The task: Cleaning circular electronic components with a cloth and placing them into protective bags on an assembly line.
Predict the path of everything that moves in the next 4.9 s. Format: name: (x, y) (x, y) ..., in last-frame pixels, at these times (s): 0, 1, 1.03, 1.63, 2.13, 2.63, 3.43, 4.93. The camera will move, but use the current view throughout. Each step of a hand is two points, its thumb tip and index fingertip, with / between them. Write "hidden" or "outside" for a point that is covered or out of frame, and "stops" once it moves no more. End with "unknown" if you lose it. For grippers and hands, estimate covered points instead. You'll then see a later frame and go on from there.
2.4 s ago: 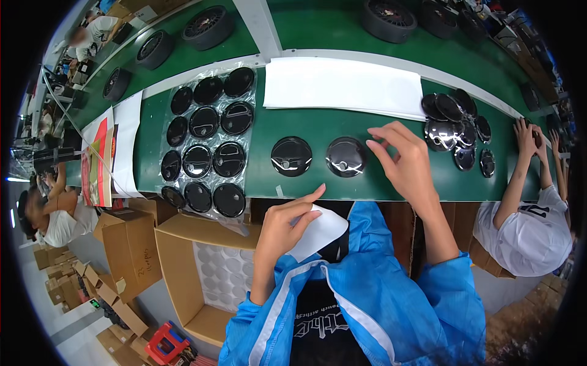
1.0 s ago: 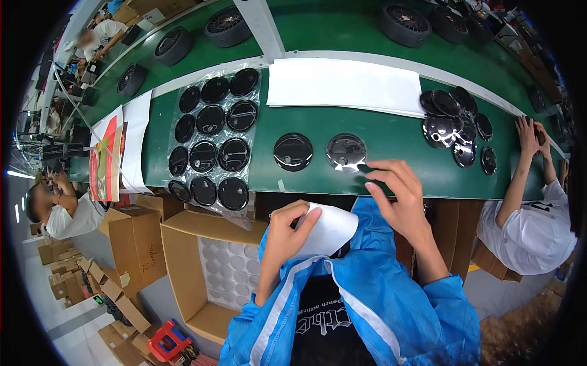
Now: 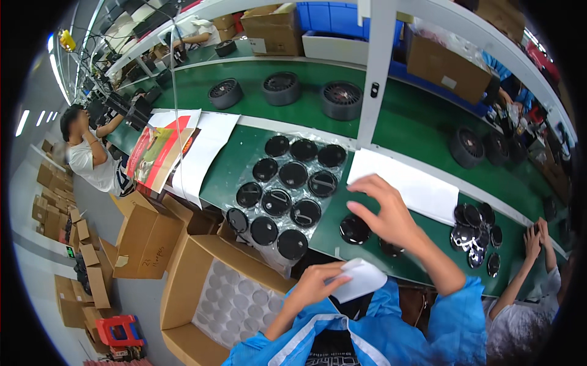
round dark fan housing: (281, 88) (278, 88) (278, 88) (250, 83) (243, 77) (258, 65) (271, 42) (233, 68)
right hand: (354, 206)/(355, 188) (284, 95)/(304, 75) (284, 96)/(303, 76) (265, 98)/(270, 72) (260, 92)/(267, 65) (275, 82)/(285, 65) (296, 71)/(307, 54) (276, 88)/(291, 58)

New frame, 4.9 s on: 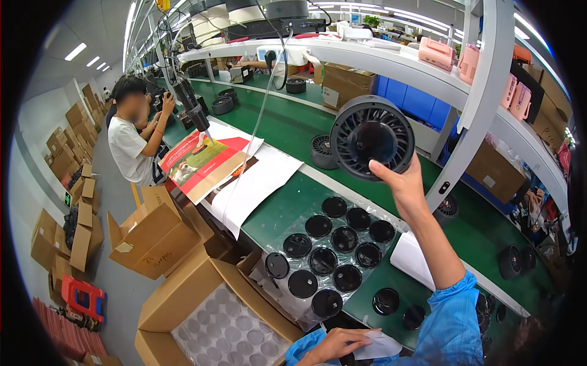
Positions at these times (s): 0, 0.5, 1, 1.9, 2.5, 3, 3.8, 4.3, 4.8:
white film backing sheet: (379, 346) (380, 345) (384, 344) (381, 341) (381, 343) (376, 346) (377, 333) (354, 340) (362, 349)
round dark fan housing: (371, 138) (381, 148) (378, 142) (325, 109) (236, 95) (236, 95) hidden hidden hidden
left hand: (365, 344)/(369, 341) (367, 343)/(372, 339) (368, 345)/(369, 342) (370, 345)/(372, 343) (370, 341)/(372, 338) (369, 341)/(370, 339) (364, 331)/(367, 325) (345, 349)/(346, 344) (366, 337)/(367, 333)
right hand: (371, 160)/(387, 135) (380, 151)/(397, 131) (383, 146)/(393, 127) (346, 94)/(348, 103) (384, 162)/(380, 160) (429, 303)/(426, 292) (397, 343)/(424, 320) (354, 358)/(361, 347) (369, 348)/(372, 337)

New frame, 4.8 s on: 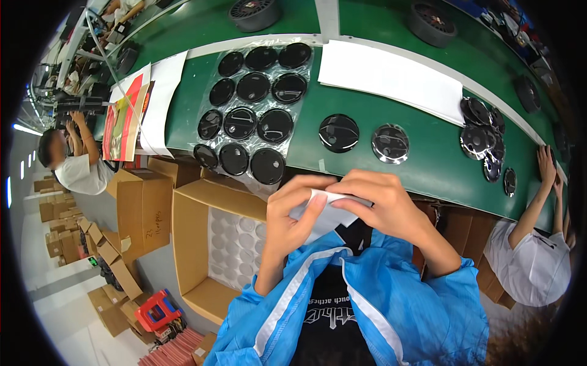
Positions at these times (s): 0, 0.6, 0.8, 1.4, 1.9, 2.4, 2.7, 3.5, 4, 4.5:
white film backing sheet: (327, 212) (328, 207) (332, 205) (334, 210) (337, 213) (337, 213) (339, 211) (311, 203) (263, 180) hidden
glossy black disc: (390, 144) (390, 144) (390, 144) hidden hidden hidden (390, 144) (342, 132) (436, 158) hidden
glossy black disc: (338, 133) (338, 133) (338, 133) (338, 133) (338, 133) (338, 133) (338, 133) (339, 138) (436, 161) hidden
left hand: (325, 193)/(326, 188) (325, 190)/(329, 188) (316, 184)/(322, 186) (327, 190)/(318, 193) (324, 191)/(319, 194) (326, 190)/(318, 196) (327, 190)/(320, 194) (285, 188)/(289, 186) (222, 159)/(221, 153) (212, 164)/(204, 155)
right hand: (337, 207)/(332, 192) (343, 195)/(339, 182) (346, 199)/(344, 192) (361, 127)/(361, 125) (360, 128)/(360, 126) (360, 130)/(360, 124) (386, 142)/(387, 120) (342, 147)/(334, 115) (429, 176)/(439, 138) (484, 131)/(496, 112)

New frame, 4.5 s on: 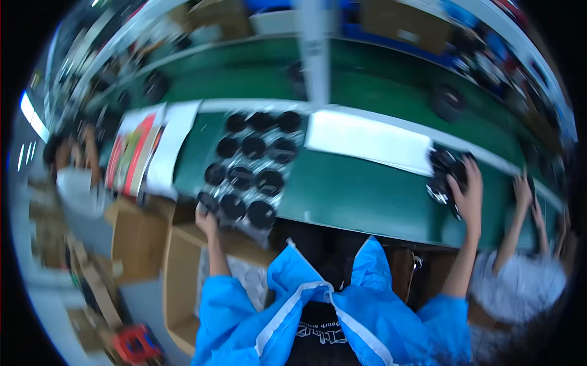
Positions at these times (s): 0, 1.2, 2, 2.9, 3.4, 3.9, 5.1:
glossy black disc: hidden (220, 213) (205, 213) (210, 218) (197, 222) (208, 201) (335, 192)
clear plastic sheet: (248, 167) (223, 192) (210, 198) (218, 188) (217, 187) (223, 187) (246, 175)
left hand: (208, 211)/(202, 201) (227, 226)/(232, 221) (218, 227)/(213, 227) (217, 229)/(212, 229) (215, 227)/(212, 224) (210, 219)/(209, 215) (252, 244)/(262, 236)
right hand: (453, 177)/(464, 157) (259, 236)/(252, 230) (190, 228)/(193, 217) (193, 219)/(198, 214) (199, 236)/(192, 225) (201, 206)/(202, 199) (335, 208)/(335, 172)

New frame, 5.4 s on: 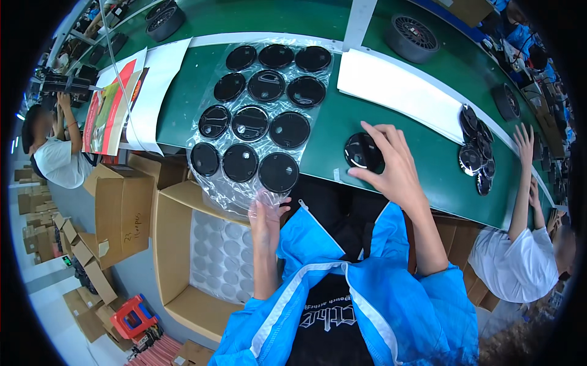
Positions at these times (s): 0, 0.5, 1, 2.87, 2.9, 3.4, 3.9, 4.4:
white film backing sheet: hidden hidden hidden (366, 175) (374, 176) (385, 192) (387, 211) (380, 206)
glossy black disc: (278, 172) (279, 169) (333, 119) hidden hidden (419, 157) stops
left hand: (257, 199)/(267, 191) (271, 195)/(274, 189) (271, 189)/(276, 183) (343, 189)/(347, 184) (342, 192)/(346, 186) (374, 174)/(378, 170) (374, 191)/(380, 187) (371, 199)/(373, 198)
right hand: (361, 173)/(368, 126) (285, 199)/(276, 176) (348, 122)/(344, 117) (413, 199)/(422, 177) (422, 184)/(431, 162) (405, 186)/(404, 168) (398, 207)/(397, 187) (398, 215)/(397, 206)

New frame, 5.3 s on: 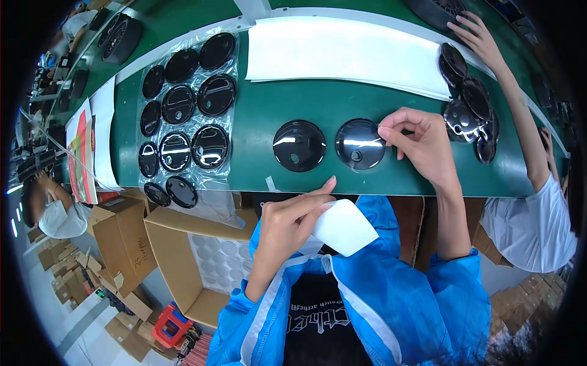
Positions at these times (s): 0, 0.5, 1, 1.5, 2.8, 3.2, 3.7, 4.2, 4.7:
white film backing sheet: (343, 227) (343, 226) (341, 193) (291, 231) (312, 219) (313, 219) (307, 235) (289, 242) (256, 228)
glossy black disc: (299, 145) (299, 145) (299, 145) (299, 145) (299, 145) (299, 145) (289, 144) (449, 117) hidden
glossy black disc: (360, 144) (360, 144) (360, 144) (360, 144) hidden (356, 145) (291, 140) (450, 111) hidden
left hand: (323, 206)/(326, 197) (326, 201)/(327, 194) (316, 216)/(316, 209) (295, 232)/(299, 224) (307, 211)/(301, 213) (304, 211)/(302, 211) (288, 226)/(292, 222) (277, 227)/(279, 227) (224, 219)/(232, 214)
right hand: (381, 131)/(381, 129) (389, 141)/(390, 124) (369, 206)/(375, 172) (321, 234)/(309, 221) (322, 131)/(322, 124) (366, 149)/(359, 113) (306, 162)/(283, 127) (451, 123)/(455, 87) (215, 200)/(191, 191)

